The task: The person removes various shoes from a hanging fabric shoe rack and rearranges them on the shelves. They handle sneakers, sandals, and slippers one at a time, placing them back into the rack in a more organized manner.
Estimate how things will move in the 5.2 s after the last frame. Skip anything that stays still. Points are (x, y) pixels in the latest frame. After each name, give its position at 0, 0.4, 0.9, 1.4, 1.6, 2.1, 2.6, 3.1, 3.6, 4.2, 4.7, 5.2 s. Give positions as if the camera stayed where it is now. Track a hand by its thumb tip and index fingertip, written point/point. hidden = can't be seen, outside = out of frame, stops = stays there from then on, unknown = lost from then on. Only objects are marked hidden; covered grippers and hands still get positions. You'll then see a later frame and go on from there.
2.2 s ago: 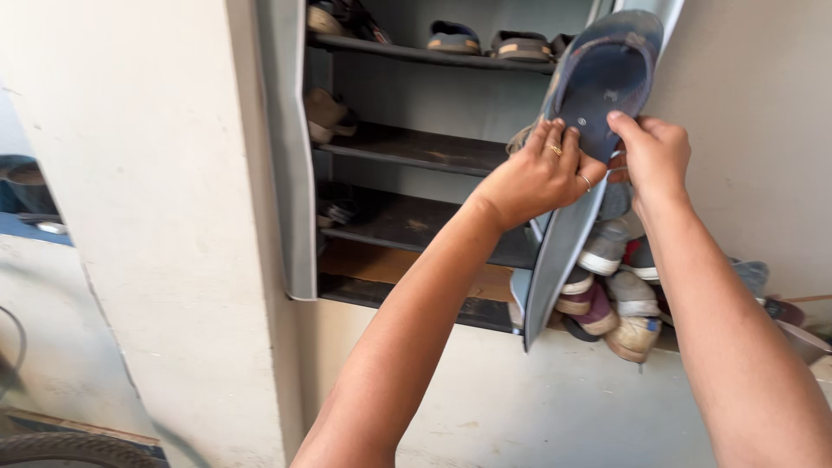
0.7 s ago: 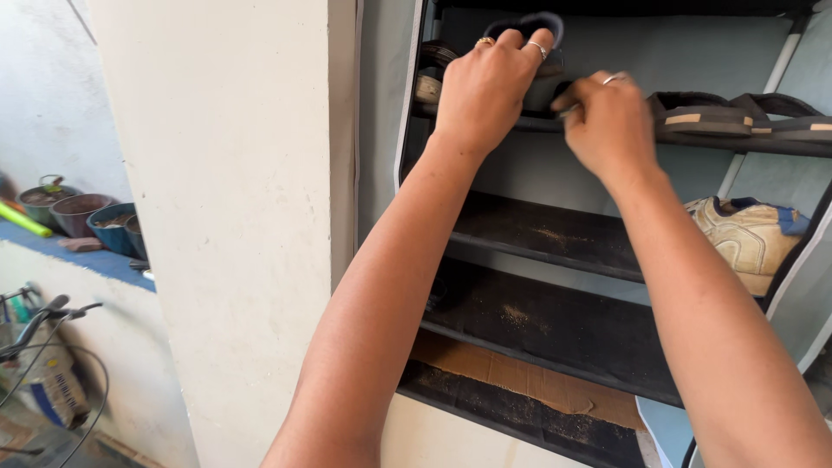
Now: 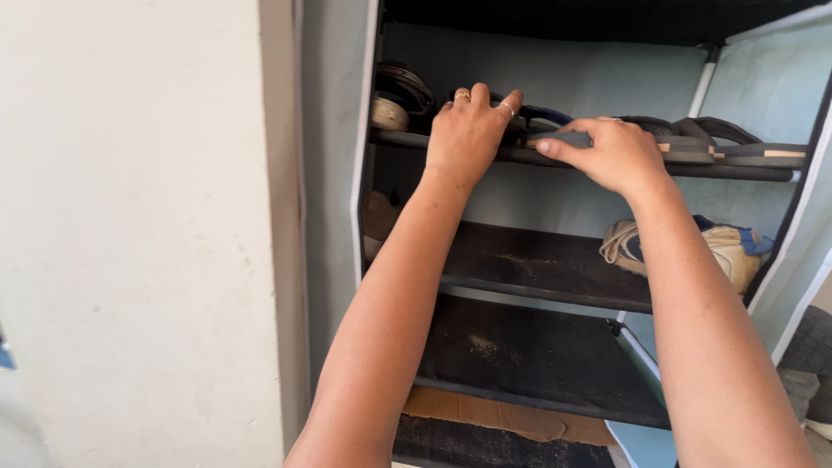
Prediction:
dark blue slipper: (554, 130) (548, 131) (544, 134) (545, 134) (544, 129) (569, 115) (569, 115) (569, 115) (569, 115) hidden hidden hidden
left hand: (487, 116)/(517, 84) (508, 146)/(500, 115) (530, 144)/(489, 119) (526, 144)/(483, 114) (527, 142)/(481, 90) (520, 166)/(497, 89) (563, 200)/(595, 137) (616, 265)/(645, 228) (697, 335)/(729, 303) outside outside outside
right hand: (536, 154)/(566, 139) (532, 153)/(561, 146) (535, 154)/(552, 140) (530, 161)/(561, 126) (535, 167)/(561, 114) (577, 196)/(594, 124) (641, 221)/(639, 168) (753, 307)/(746, 247) outside outside outside outside

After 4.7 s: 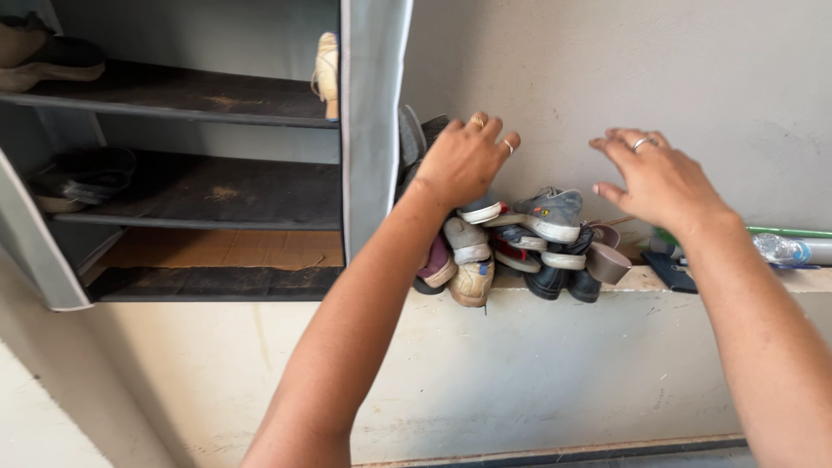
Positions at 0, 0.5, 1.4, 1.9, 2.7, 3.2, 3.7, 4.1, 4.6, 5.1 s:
grey Puma sneaker: (550, 213) (550, 213) (543, 211) (541, 214) (539, 209) (543, 201) (558, 183) (576, 162) (568, 133) (490, 92)
left hand: (486, 158)/(507, 138) (522, 207)/(540, 187) (553, 236)/(544, 200) (562, 242)/(543, 191) (559, 245)/(535, 199) (562, 243)/(545, 197) (570, 238)/(563, 185) (575, 229)/(578, 172) (553, 227)/(561, 153) (482, 223)/(474, 129)
right hand: (593, 188)/(596, 146) (591, 223)/(592, 189) (561, 227)/(573, 214) (561, 233)/(564, 218) (557, 236)/(561, 217) (562, 231)/(566, 216) (572, 222)/(578, 203) (576, 219)/(595, 185) (559, 217)/(592, 162) (478, 218)/(521, 131)

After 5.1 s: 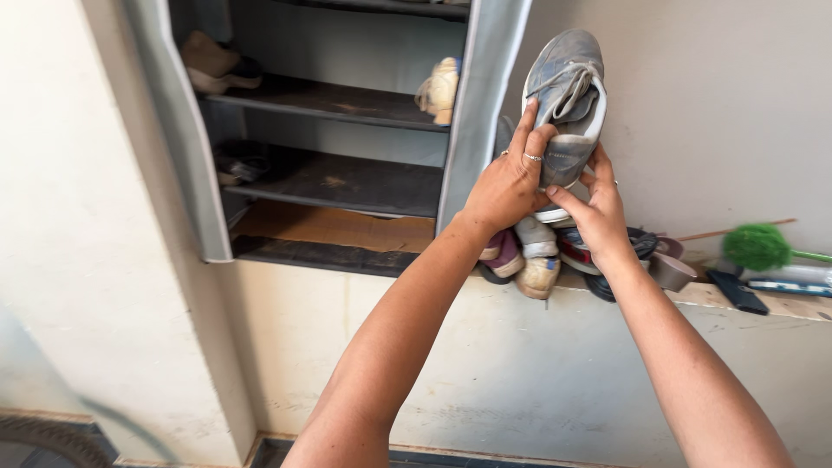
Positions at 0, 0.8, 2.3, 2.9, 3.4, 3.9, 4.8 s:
grey Puma sneaker: (566, 107) (379, 103) (339, 87) (343, 95) (345, 97) stops
left hand: (550, 198)/(554, 129) (375, 193)/(358, 118) (337, 121)/(317, 57) (341, 127)/(323, 67) (344, 120)/(308, 81) (339, 111)/(315, 84) (342, 120)/(319, 78)
right hand: (549, 191)/(585, 134) (372, 182)/(401, 127) (352, 120)/(357, 91) (354, 123)/(359, 96) (353, 121)/(363, 104) (349, 118)/(354, 106) (350, 123)/(361, 110)

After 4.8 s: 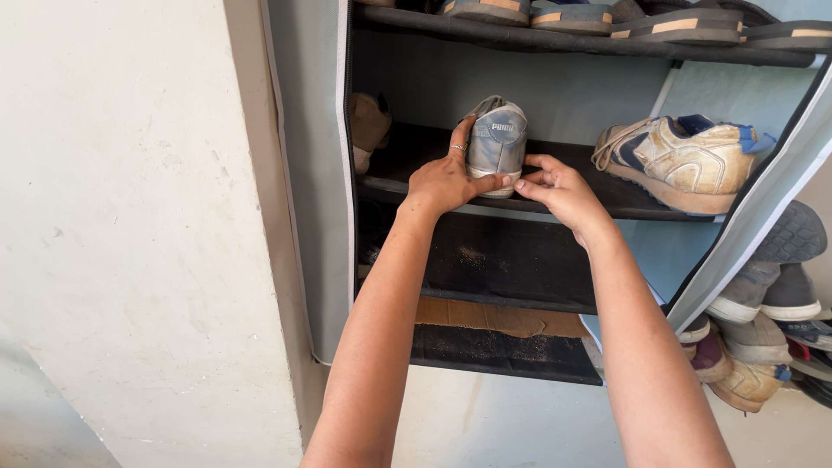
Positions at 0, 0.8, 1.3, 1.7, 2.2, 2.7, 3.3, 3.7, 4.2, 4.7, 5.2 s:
grey Puma sneaker: (495, 144) (499, 145) (501, 139) (500, 127) stops
grey and red sneaker: (790, 292) (790, 292) (790, 292) (790, 292) (790, 292) (791, 289) (791, 286) (770, 287) (765, 286) (767, 282) (804, 280)
left hand: (512, 183)/(463, 114) (514, 195)/(471, 118) (513, 188)/(468, 107) (572, 195)/(553, 125) (829, 281)/outside outside outside/(817, 281) (799, 325)/(773, 257) (782, 315)/(766, 247) (783, 311)/(784, 260) (813, 317)/outside
right hand: (517, 185)/(521, 161) (516, 183)/(524, 163) (536, 178)/(543, 144) (613, 216)/(604, 166) (831, 289)/(787, 261) outside outside (812, 326)/(798, 312) (807, 317)/(784, 304) (818, 318)/(790, 304) outside/(817, 308)

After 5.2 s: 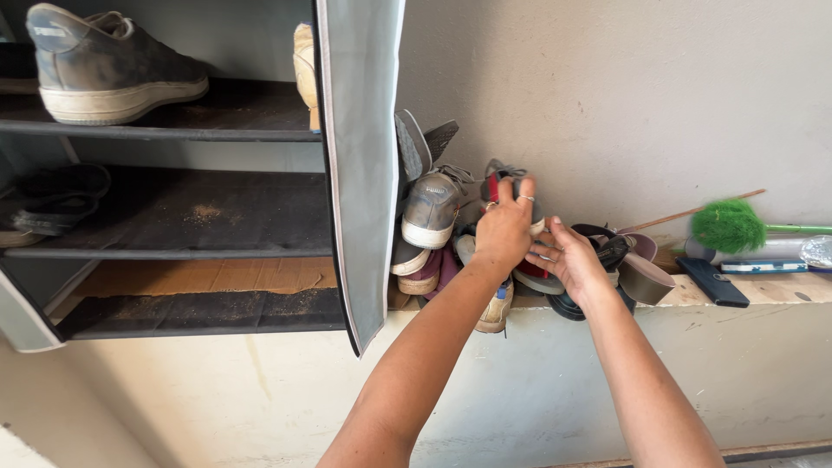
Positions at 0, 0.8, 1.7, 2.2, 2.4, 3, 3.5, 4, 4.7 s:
grey and red sneaker: (511, 196) (535, 161) (445, 226) (309, 290) (212, 289) (151, 294) (255, 227) (307, 204) (330, 206)
left hand: (522, 232)/(525, 183) (517, 237)/(564, 186) (372, 354)/(422, 334) (233, 453)/outside outside (113, 447)/(68, 386) (240, 330)/(227, 257) (291, 267)/(287, 213) (326, 251)/(305, 210)
right hand: (557, 217)/(538, 223) (581, 192)/(548, 201) (467, 291)/(443, 292) (305, 393)/(333, 360) (203, 410)/(252, 364) (120, 370)/(187, 318) (270, 298)/(296, 247) (313, 263)/(330, 216) (299, 237)/(328, 201)

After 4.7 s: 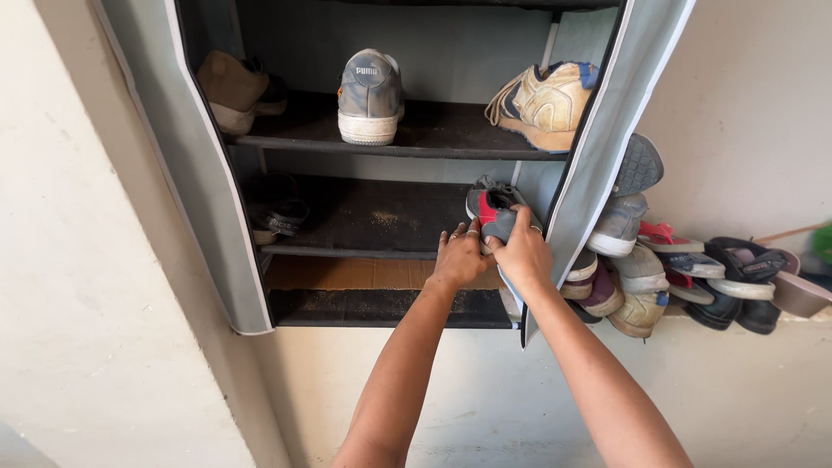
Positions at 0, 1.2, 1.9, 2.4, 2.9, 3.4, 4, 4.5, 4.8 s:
grey flip-flop: (692, 170) (692, 170) (692, 170) (692, 170) (692, 170) (636, 162) (637, 168) (638, 174) (644, 171)
left hand: (500, 254)/(473, 218) (515, 245)/(481, 222) (517, 207)/(508, 179) (624, 218)/(639, 197) (699, 228)/(712, 204) (652, 179)/(641, 148) (625, 189)/(616, 182) (639, 191)/(634, 179) (656, 190)/(651, 172)
right hand: (490, 241)/(516, 211) (511, 241)/(518, 199) (562, 240)/(563, 233) (656, 252)/(655, 242) (670, 231)/(675, 226) (667, 193)/(655, 195) (640, 175)/(620, 185) (660, 164)/(629, 178) (669, 167)/(647, 173)

